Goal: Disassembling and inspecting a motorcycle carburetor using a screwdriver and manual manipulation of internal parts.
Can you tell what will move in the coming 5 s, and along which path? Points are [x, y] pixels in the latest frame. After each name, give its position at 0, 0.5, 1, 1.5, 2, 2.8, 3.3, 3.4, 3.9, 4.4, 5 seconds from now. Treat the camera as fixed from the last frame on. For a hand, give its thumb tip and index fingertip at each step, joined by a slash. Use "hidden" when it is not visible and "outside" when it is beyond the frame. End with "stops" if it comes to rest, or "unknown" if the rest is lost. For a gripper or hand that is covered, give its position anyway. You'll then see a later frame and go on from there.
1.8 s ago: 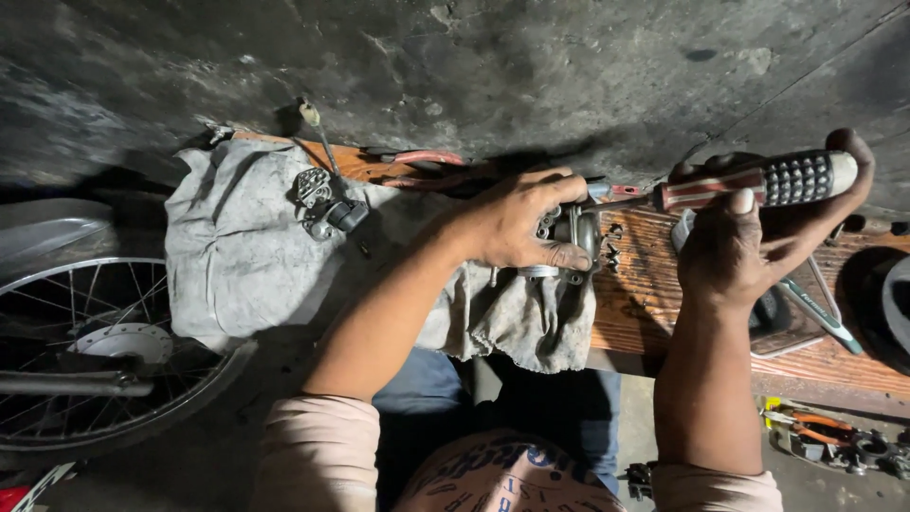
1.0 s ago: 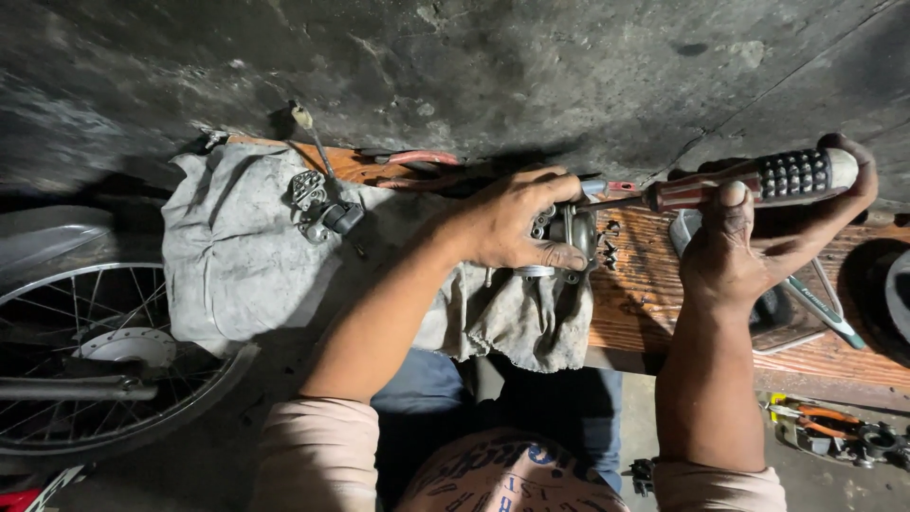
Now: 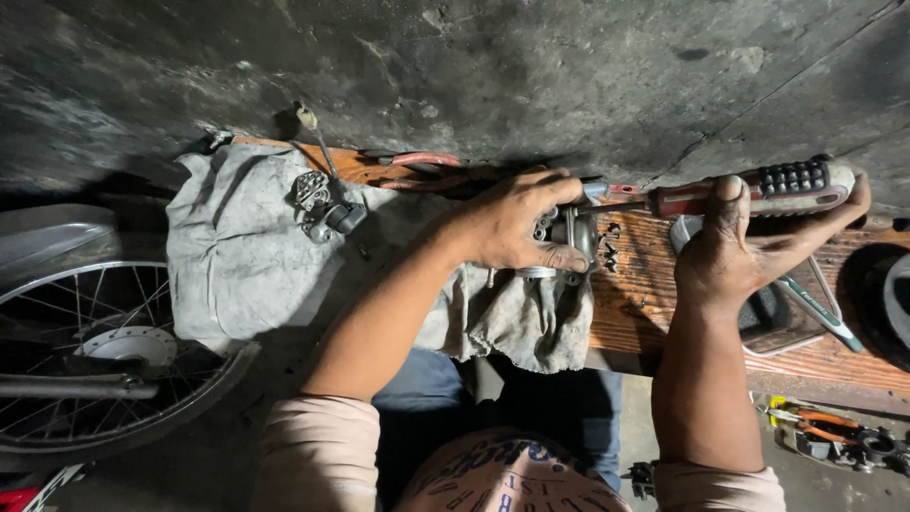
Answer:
flag-pattern screwdriver: [714, 196] [755, 206] [691, 213] [674, 220] [710, 219] [609, 216] [592, 214] [592, 215] [595, 216] [592, 217] [585, 220]
silver carburetor body: [562, 239] [563, 237] [555, 239] [554, 237] [557, 216] [533, 215] stops
left hand: [585, 271]/[577, 214] [585, 261]/[592, 203] [566, 211]/[572, 187] [562, 247]/[579, 203] [570, 220]/[568, 155] [540, 200]/[525, 155] [545, 209]/[517, 156] [540, 208]/[518, 159] [530, 200]/[520, 157] stops
right hand: [736, 186]/[848, 169] [783, 209]/[902, 245] [684, 207]/[757, 143] [662, 207]/[715, 144] [702, 199]/[763, 143] [590, 224]/[618, 167] [578, 227]/[612, 178] [578, 227]/[611, 176] [581, 226]/[614, 172] [579, 226]/[600, 171] [573, 229]/[594, 176]

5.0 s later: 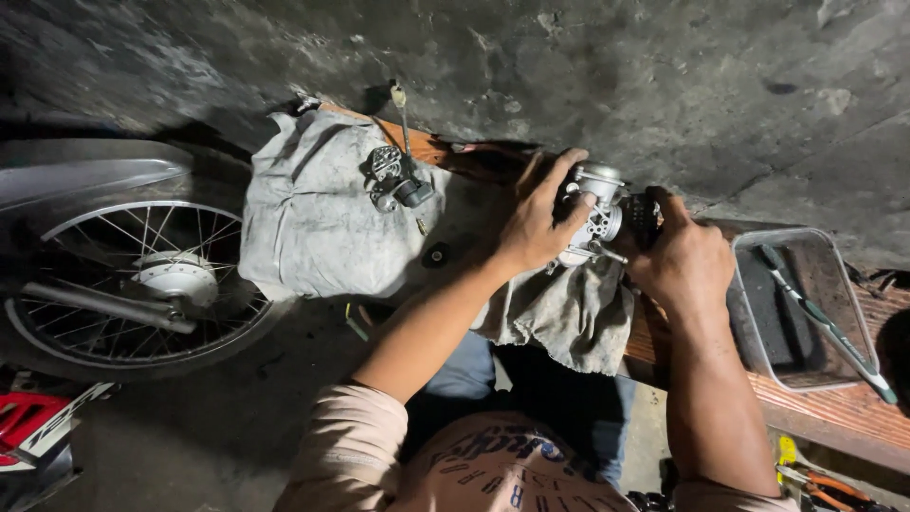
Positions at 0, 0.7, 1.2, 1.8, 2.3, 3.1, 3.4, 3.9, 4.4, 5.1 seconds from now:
flag-pattern screwdriver: [641, 230] [631, 246] stops
left hand: [591, 200]/[587, 158] [591, 203]/[582, 153] [577, 191]/[580, 152] [573, 189]/[575, 154] [571, 186]/[578, 153] [576, 188]/[580, 156] [573, 180]/[581, 157] [580, 187]/[580, 158] stops
right hand: [626, 239]/[654, 192] [629, 211]/[647, 191] [630, 211]/[638, 195] [641, 209]/[644, 196] [640, 207]/[645, 195] [643, 210]/[647, 197] [641, 212]/[645, 198] [640, 213]/[644, 196] [641, 210]/[644, 195] [647, 209]/[649, 202]

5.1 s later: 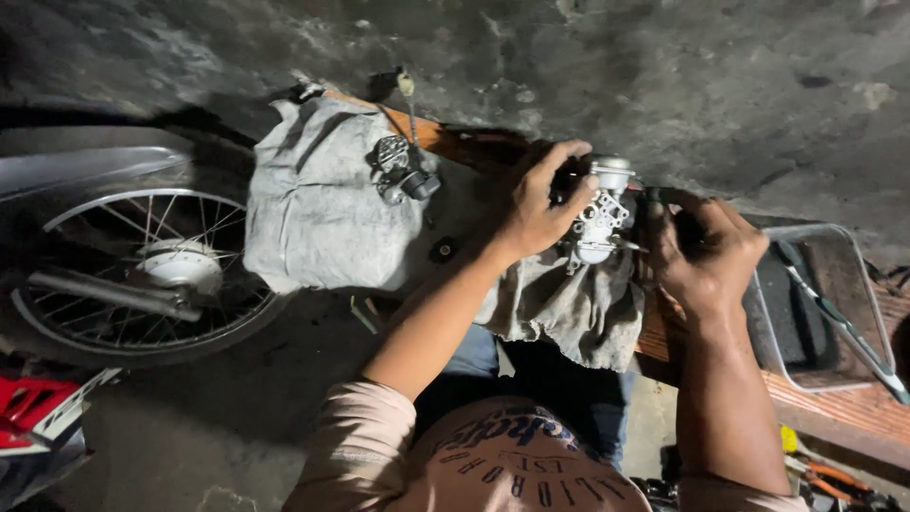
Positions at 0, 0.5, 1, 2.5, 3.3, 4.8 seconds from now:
small metal valve cover with ports: [391, 154] [391, 154] hidden [576, 153] [649, 199] [627, 197]
left hand: [593, 181]/[590, 151] [571, 201]/[569, 166] [382, 173]/[371, 152] [564, 177]/[565, 150] [636, 199]/[643, 183] [615, 189]/[623, 174]
right hand: [664, 206]/[666, 198] [640, 217]/[645, 205] [425, 184]/[428, 158] [600, 176]/[605, 164] [660, 218]/[682, 198] [643, 200]/[654, 189]

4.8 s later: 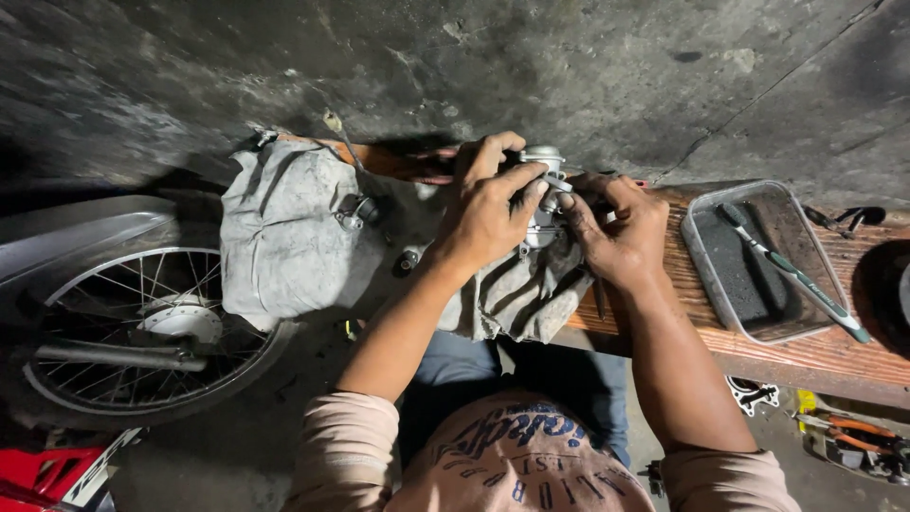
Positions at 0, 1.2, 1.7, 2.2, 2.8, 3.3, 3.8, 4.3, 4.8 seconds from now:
small metal valve cover with ports: [555, 191] [537, 194] [537, 191] [539, 193] [542, 191] stops
left hand: [542, 185]/[546, 170] [548, 217]/[546, 169] [550, 210]/[546, 171] [547, 212]/[548, 178] [551, 213]/[558, 174] [545, 204]/[555, 167] stops
right hand: [565, 192]/[574, 180] [563, 182]/[570, 184] [565, 184]/[570, 186] [566, 189]/[575, 196] [633, 168]/[635, 170] [646, 204]/[646, 189] [652, 217]/[655, 216] [632, 245]/[644, 248] [638, 252]/[646, 252]

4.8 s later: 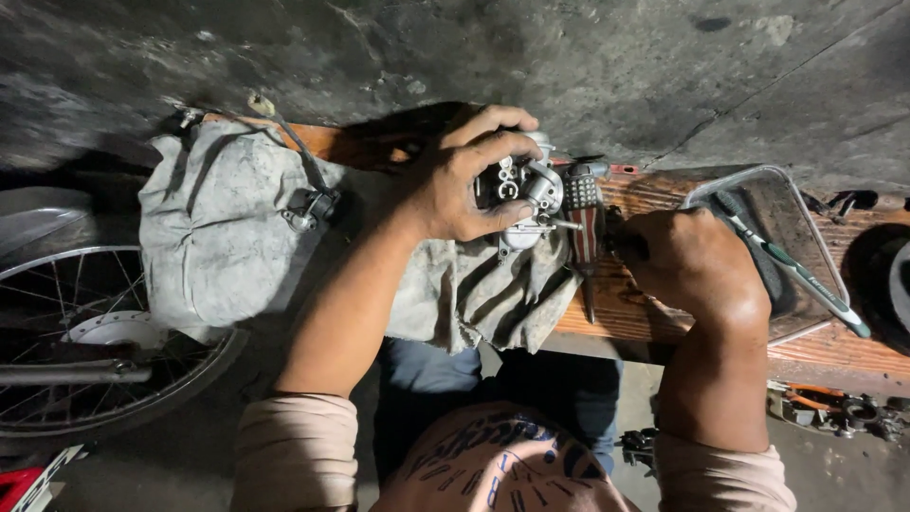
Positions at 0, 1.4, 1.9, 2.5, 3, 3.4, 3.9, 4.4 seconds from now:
small screw: hidden hidden [610, 203] [558, 187] [556, 192] [553, 197] hidden hidden
right hand: [630, 250]/[639, 249] [637, 259]/[622, 239] [628, 212]/[615, 202] [554, 194]/[568, 182] [545, 196]/[563, 186] [557, 200]/[564, 197] [573, 203]/[569, 197] [568, 204]/[554, 201]

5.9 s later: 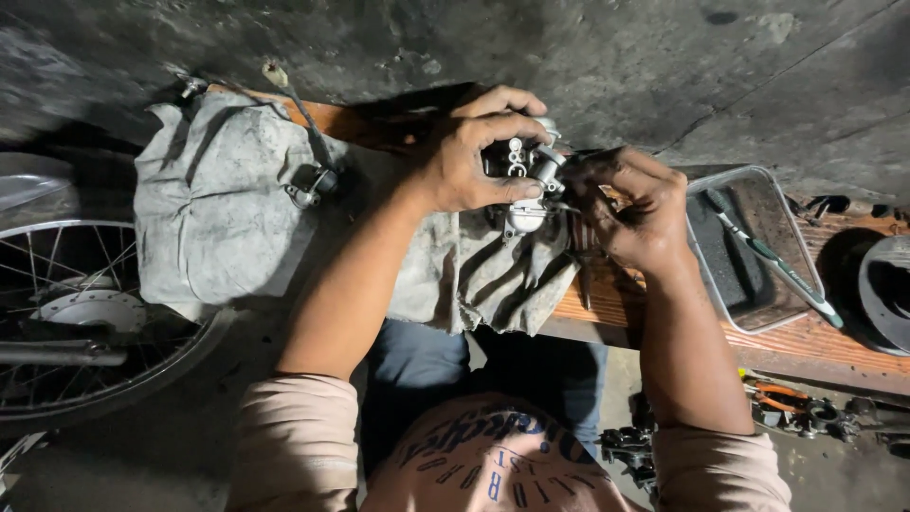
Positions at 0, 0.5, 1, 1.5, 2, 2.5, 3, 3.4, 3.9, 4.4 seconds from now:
silver carburetor body: [529, 181] [525, 178] [524, 179] [530, 176] [536, 175] [543, 176] [540, 173] [548, 171] [543, 173] [539, 175]
left hand: [539, 189]/[546, 144] [535, 192]/[545, 143] [542, 200]/[546, 147] [541, 196]/[549, 146] [540, 192]/[550, 136] [541, 153]/[551, 147] [546, 181]/[542, 140] [561, 195]/[560, 151] [554, 199]/[568, 158] [540, 196]/[572, 142]
right hand: [582, 183]/[575, 177] [570, 182]/[573, 179] [560, 174]/[564, 164] [568, 182]/[581, 166] [572, 180]/[586, 165] [575, 180]/[584, 165] [579, 179]/[591, 163] [581, 179]/[589, 164] [580, 180]/[594, 166] [577, 182]/[585, 168]

